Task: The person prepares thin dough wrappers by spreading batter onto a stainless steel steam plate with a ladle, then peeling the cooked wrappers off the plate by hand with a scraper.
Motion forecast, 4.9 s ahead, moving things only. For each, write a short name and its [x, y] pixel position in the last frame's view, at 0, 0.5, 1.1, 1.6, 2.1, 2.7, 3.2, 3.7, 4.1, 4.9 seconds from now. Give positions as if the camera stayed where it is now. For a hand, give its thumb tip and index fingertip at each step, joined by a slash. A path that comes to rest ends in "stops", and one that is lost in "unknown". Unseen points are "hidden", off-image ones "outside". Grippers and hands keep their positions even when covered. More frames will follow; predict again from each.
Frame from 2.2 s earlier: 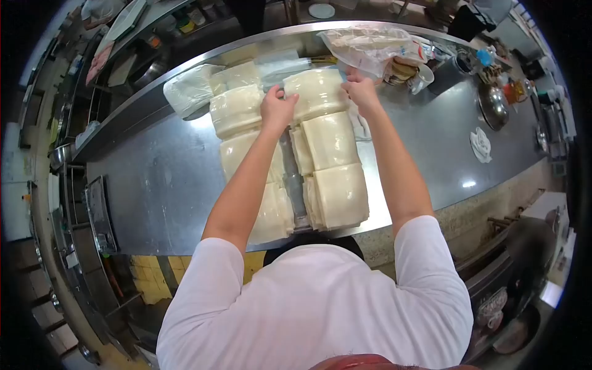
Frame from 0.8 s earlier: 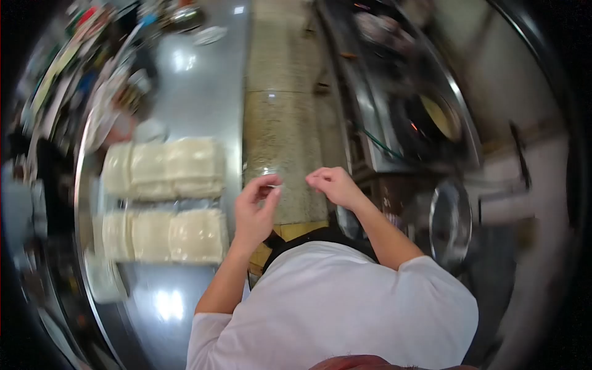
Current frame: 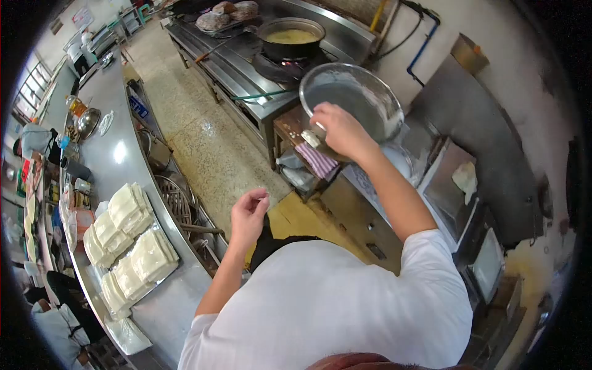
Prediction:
long metal ladle: hidden [374, 121] [359, 122] [378, 121] [395, 121] [388, 127] [361, 128] [361, 133] [380, 136] [370, 125]
left hand: [266, 199]/[265, 192] [320, 191]/[320, 185] [338, 137]/[337, 129] [339, 136]/[337, 130] [339, 135]/[338, 130] [339, 137]/[336, 133] [339, 137]/[335, 134] [340, 136]/[338, 133] [339, 136]/[336, 132] [351, 142]/[345, 139]
right hand: [328, 129]/[314, 123] [397, 131]/[406, 131] [389, 148]/[391, 148] [415, 141]/[415, 142] [419, 137]/[418, 139] [414, 137]/[413, 137] [394, 145]/[395, 142] [396, 144]/[396, 143] [416, 137]/[414, 137] [402, 144]/[400, 144]

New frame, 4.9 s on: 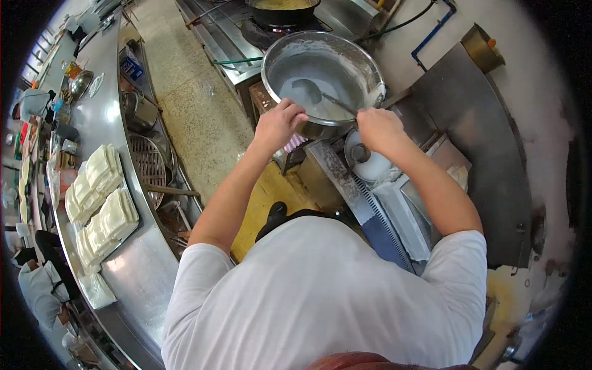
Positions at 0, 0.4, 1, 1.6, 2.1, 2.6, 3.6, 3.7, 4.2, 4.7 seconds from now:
long metal ladle: [333, 100] [335, 111] [327, 104] [334, 95] [330, 109] [344, 98] [348, 108] [355, 115] stops
left hand: [306, 117]/[302, 112] [308, 117]/[304, 111] [309, 117]/[305, 112] [307, 117]/[304, 110] [308, 117]/[304, 111] [308, 117]/[305, 111] [307, 115]/[308, 107] [305, 114]/[305, 106] [360, 195]/[361, 191] [404, 242]/[406, 239]
right hand: [369, 127]/[368, 127] [374, 120]/[375, 121] [365, 127]/[367, 126] [364, 126]/[365, 127] [361, 122]/[367, 128] [379, 152]/[374, 149] [365, 119]/[374, 106] [371, 138]/[386, 118] [447, 250]/[450, 250] [441, 276]/[442, 277]

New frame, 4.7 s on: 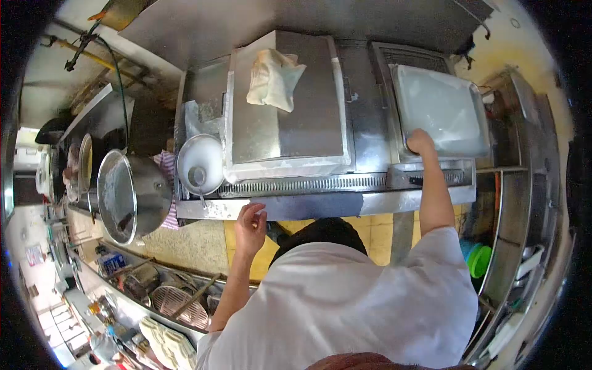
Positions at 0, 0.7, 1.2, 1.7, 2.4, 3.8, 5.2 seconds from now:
steel steamer lid: [285, 100] [278, 99] [275, 94] [117, 245] [180, 361] [225, 362] [225, 362]
cream folded towel: [275, 80] [265, 79] [257, 72] [77, 266] outside outside outside
left hand: [263, 213]/[263, 207] [234, 268]/[230, 264] [226, 293]/[222, 289] [210, 315]/[206, 311] outside [250, 369]/[248, 369] [315, 272]/[308, 263]
right hand: [410, 139]/[414, 136] [266, 76]/[279, 69] [258, 77]/[274, 65] [76, 286]/[68, 259] [182, 369]/[176, 367] [189, 351]/[187, 349] [343, 244]/[341, 224]

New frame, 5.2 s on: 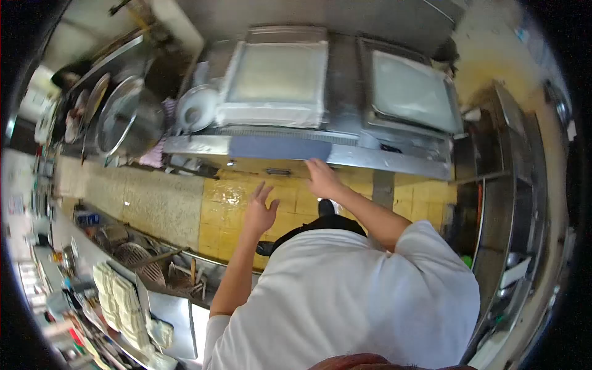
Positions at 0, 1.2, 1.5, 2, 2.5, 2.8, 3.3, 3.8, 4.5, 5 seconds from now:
white steaming cloth: [276, 83] [276, 83] [276, 83] [276, 83] [281, 86] [274, 77] [255, 84] [179, 226] outside outside
thin steamed dough sheet: [276, 74] [276, 74] [276, 74] [276, 74] [276, 74] [272, 80] [269, 80] [184, 228] outside outside
left hand: [276, 200]/[271, 188] [311, 179]/[306, 155] [300, 149]/[297, 139] [228, 55]/[226, 54] [239, 43]/[239, 43] [225, 42]/[225, 39] [159, 112]/[160, 111] [154, 328]/[153, 329] outside outside
right hand: [309, 180]/[308, 161] [391, 98]/[391, 95] [383, 101]/[385, 100] [331, 45]/[336, 43] [328, 44]/[327, 45] [332, 38]/[331, 37] [318, 25]/[318, 24] [131, 124]/[131, 121] outside outside

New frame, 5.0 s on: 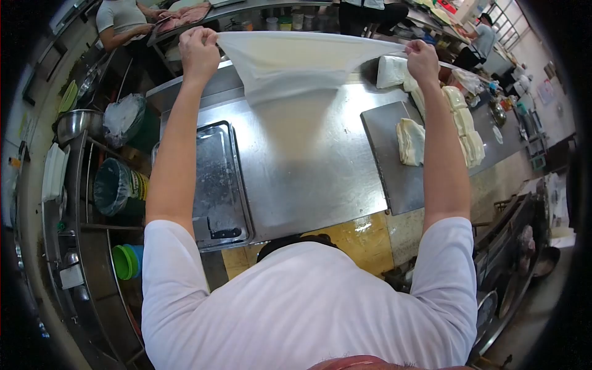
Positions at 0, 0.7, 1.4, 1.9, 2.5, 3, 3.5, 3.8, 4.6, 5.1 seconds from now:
white steaming cloth: [301, 63] [310, 147] [306, 142] [307, 144] [302, 144] [303, 145] [308, 148] [311, 155] [305, 156] [305, 156]
thin steamed dough sheet: [298, 54] [307, 145] stops
left hand: [213, 35]/[213, 36] [271, 213]/[268, 209] [316, 80]/[317, 85] [301, 111]/[299, 106] [307, 123]/[301, 110] [255, 105]/[247, 99] [251, 134]/[251, 130] [256, 149]/[259, 147] [269, 154]/[265, 138] [259, 139]/[251, 131]
right hand: [406, 48]/[407, 46] [385, 186]/[385, 184] [346, 147]/[346, 143] [335, 118]/[339, 108] [300, 111]/[306, 103] [334, 94]/[336, 88] [353, 117]/[353, 117] [352, 129]/[349, 126] [303, 113]/[305, 86] [272, 120]/[270, 92]

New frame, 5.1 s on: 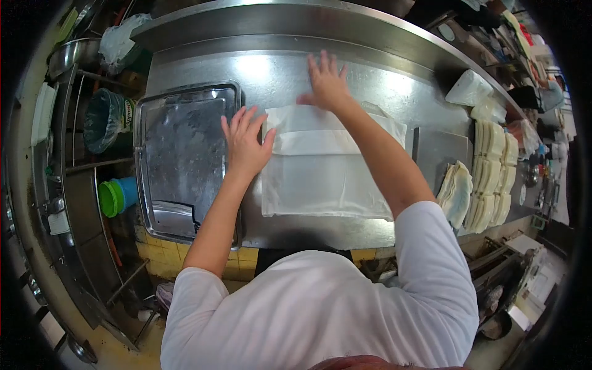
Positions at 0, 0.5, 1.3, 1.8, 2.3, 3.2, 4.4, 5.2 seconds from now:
white steaming cloth: [328, 166] [328, 166] [337, 164] [337, 169] [341, 203] [345, 224] [345, 224] hidden
left hand: [275, 133]/[266, 117] [291, 82]/[268, 60] [284, 152]/[280, 137] [288, 142]/[285, 138] [273, 244]/[272, 241] [343, 308]/[349, 304] [217, 364]/[219, 364] [223, 362]/[227, 363]
right hand: [302, 98]/[311, 57] [381, 105]/[395, 94] [393, 123]/[407, 112] [389, 148]/[393, 131] [385, 234]/[385, 228] [359, 324]/[366, 321] [198, 355]/[198, 352] [190, 356]/[191, 356]

